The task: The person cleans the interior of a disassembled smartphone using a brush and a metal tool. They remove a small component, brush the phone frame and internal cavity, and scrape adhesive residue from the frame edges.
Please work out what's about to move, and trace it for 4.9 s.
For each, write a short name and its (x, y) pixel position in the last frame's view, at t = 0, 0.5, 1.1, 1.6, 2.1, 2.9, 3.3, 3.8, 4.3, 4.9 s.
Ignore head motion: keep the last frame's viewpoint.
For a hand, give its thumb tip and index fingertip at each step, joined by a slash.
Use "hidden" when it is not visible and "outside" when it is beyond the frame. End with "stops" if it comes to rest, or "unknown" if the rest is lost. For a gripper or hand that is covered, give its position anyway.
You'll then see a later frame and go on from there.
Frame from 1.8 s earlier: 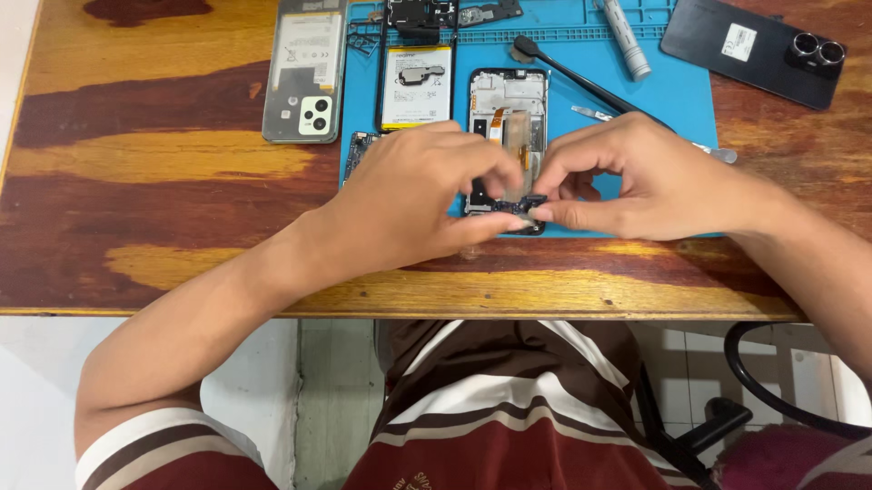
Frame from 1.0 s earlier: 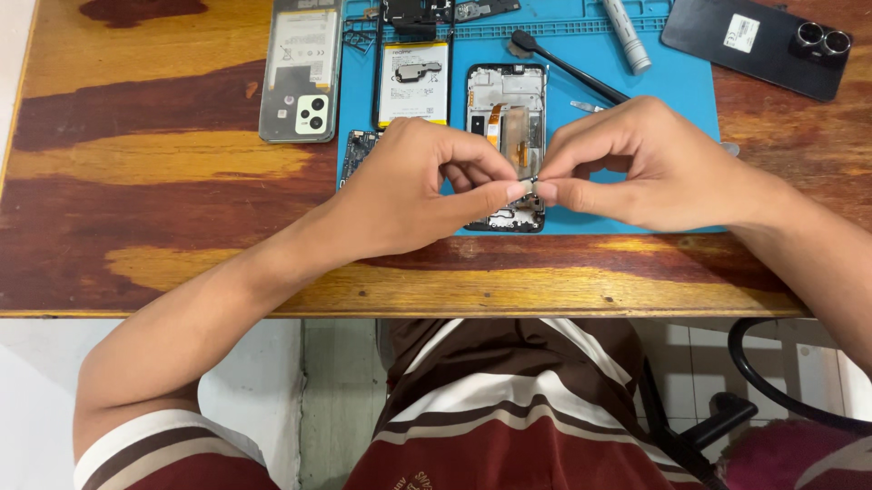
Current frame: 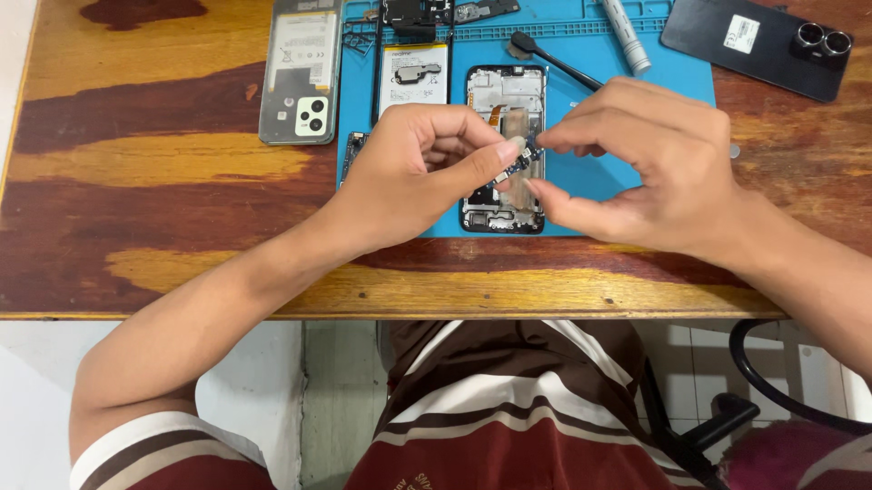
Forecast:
left hand: (509, 155)/(511, 166) (513, 161)/(518, 171) (506, 147)/(517, 157) (515, 150)/(525, 171) (513, 153)/(526, 170) (517, 152)/(525, 151) (514, 177)/(515, 160) (520, 177)/(519, 152) (522, 169)/(527, 135) (510, 157)/(518, 150)
right hand: (539, 177)/(552, 141) (540, 174)/(556, 140) (532, 170)/(564, 144) (532, 165)/(564, 142) (535, 158)/(561, 142) (539, 165)/(542, 158) (543, 170)/(546, 164) (550, 168)/(542, 160) (548, 172)/(540, 161) (543, 174)/(546, 164)

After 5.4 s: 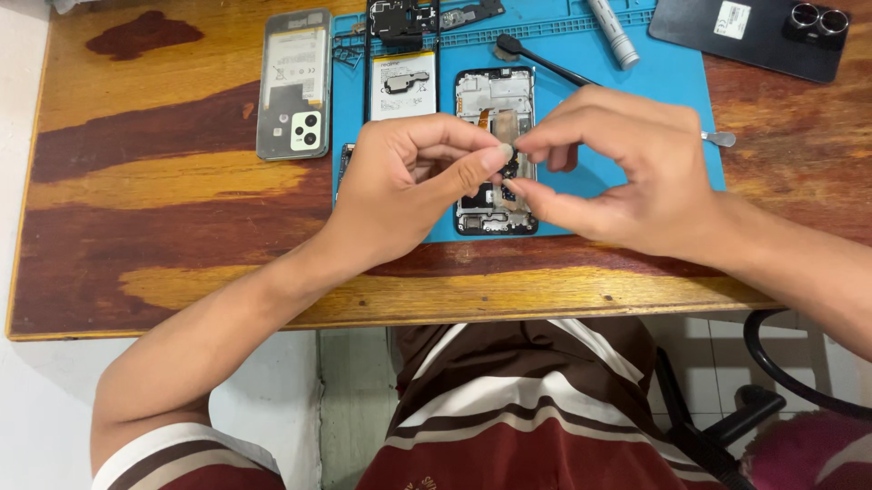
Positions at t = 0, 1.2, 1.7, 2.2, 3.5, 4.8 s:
small dark circuit board: (510, 174) (508, 177) (519, 162) (522, 223) (517, 263) (517, 262)
left hand: (494, 159)/(505, 152) (490, 160)/(499, 160) (505, 181)/(506, 156) (504, 227)/(511, 214) (483, 272)/(499, 261) (477, 256)/(491, 264)
right hand: (521, 187)/(528, 145) (522, 184)/(526, 155) (529, 177)/(534, 168) (532, 198)/(540, 198) (533, 261)/(533, 278) (540, 261)/(529, 246)

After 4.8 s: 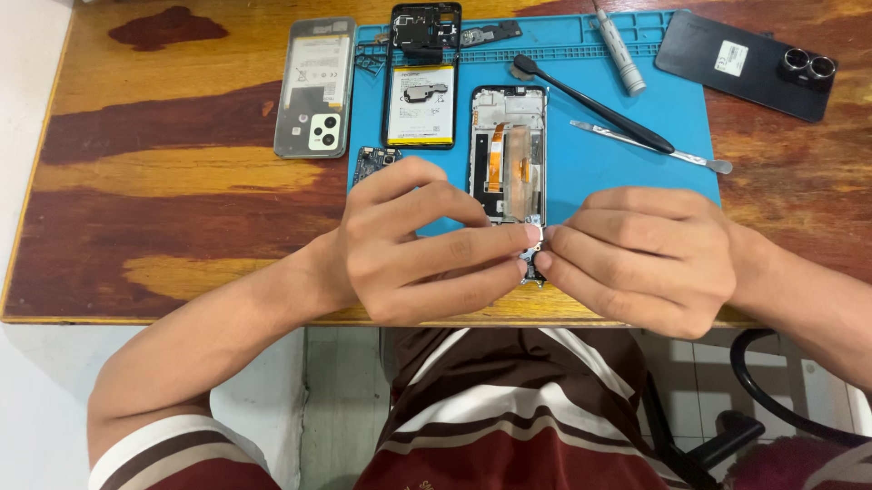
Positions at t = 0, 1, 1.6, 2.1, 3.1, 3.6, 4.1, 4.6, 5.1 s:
small dark circuit board: (533, 261) (520, 206) (517, 225) (515, 236) (517, 235) stops
left hand: (496, 254)/(510, 261) (511, 208)/(510, 204) (503, 233)/(511, 197) (491, 246)/(487, 231) (501, 247)/(499, 230) (506, 247)/(503, 228) (486, 240)/(505, 243) stops
right hand: (551, 263)/(544, 248) (527, 217)/(515, 185) (539, 244)/(536, 210) (540, 265)/(546, 225) (536, 263)/(539, 230) (533, 241)/(537, 229) (536, 237)/(536, 231) (536, 232)/(533, 228) (544, 235)/(536, 231)

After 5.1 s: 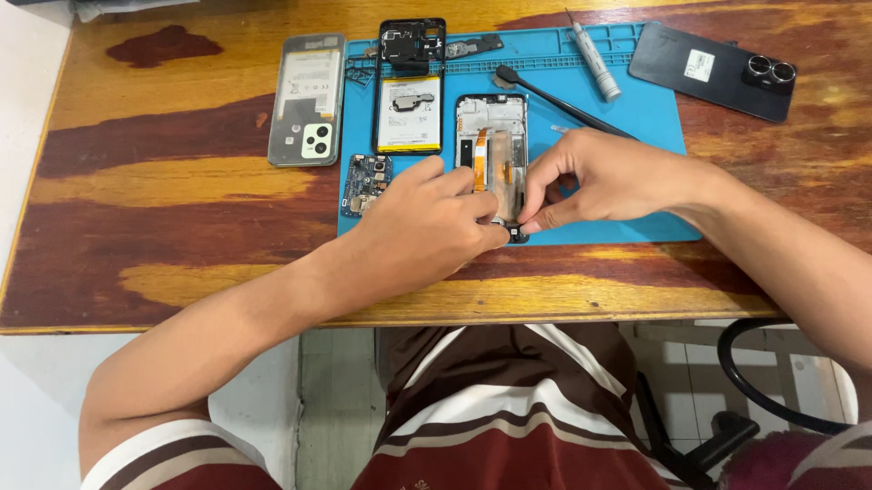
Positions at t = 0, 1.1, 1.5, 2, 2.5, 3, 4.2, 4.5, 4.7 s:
left hand: (478, 239)/(490, 242) (483, 240)/(497, 230) (481, 247)/(503, 232) (482, 247)/(503, 232) (488, 250)/(492, 229) (488, 254)/(496, 237) (481, 238)/(477, 229) stops
right hand: (530, 234)/(523, 231) (532, 225)/(526, 222) (543, 221)/(522, 218) (548, 250)/(529, 224) (548, 259)/(527, 232) (554, 255)/(530, 230) (551, 250)/(541, 229) (558, 253)/(534, 228) (547, 251)/(535, 225)

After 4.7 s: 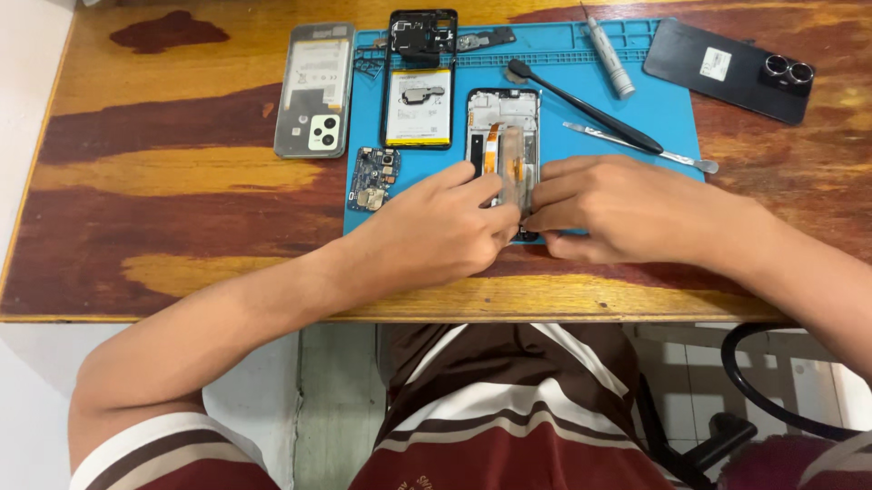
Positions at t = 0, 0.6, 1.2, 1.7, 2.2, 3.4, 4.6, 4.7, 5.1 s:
small dark circuit board: (523, 234) (514, 237) (513, 234) (512, 231) (511, 238) (568, 254) (568, 254) (568, 254) (582, 245)
open phone frame with orange flex cable: (501, 165) (501, 165) (501, 165) (501, 165) (501, 165) (502, 176) (526, 203) (525, 204) (527, 210)
black-handled brush: (586, 108) (586, 108) (586, 108) (586, 108) (586, 108) (586, 108) (592, 140) (598, 141) (613, 137)
left hand: (484, 243)/(483, 235) (498, 267)/(477, 248) (494, 267)/(486, 245) (489, 264)/(484, 242) (488, 267)/(477, 240) (498, 267)/(508, 237) (512, 278)/(481, 132) (502, 269)/(474, 139) (523, 259)/(538, 150)
right hand: (551, 254)/(539, 228) (572, 254)/(546, 244) (563, 258)/(538, 244) (557, 253)/(531, 234) (567, 261)/(533, 242) (570, 186)/(575, 166) (583, 168)/(602, 158) (591, 164)/(622, 164) (588, 162)/(638, 164)

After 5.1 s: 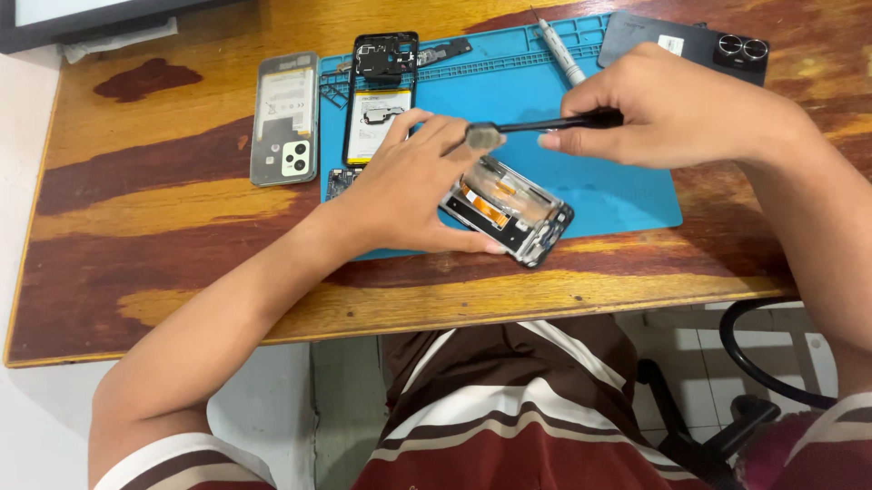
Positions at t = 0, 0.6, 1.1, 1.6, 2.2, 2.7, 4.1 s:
small dark circuit board: (550, 234) (534, 194) stops
open phone frame with orange flex cable: (496, 204) (468, 204) stops
black-handled brush: (559, 124) (565, 161) (548, 176) (559, 186) (572, 175) (552, 206) (554, 214)
left hand: (492, 254)/(496, 144) (495, 247)/(503, 166) (493, 251)/(518, 176) (501, 245)/(518, 180) (502, 247)/(521, 181) (501, 241)/(519, 173) (491, 246)/(527, 178)
right hand: (545, 150)/(598, 147) (579, 179)/(541, 162) (587, 185)/(551, 171) (603, 188)/(566, 178) (587, 191)/(546, 179) (572, 218)/(562, 202) (588, 218)/(552, 202)

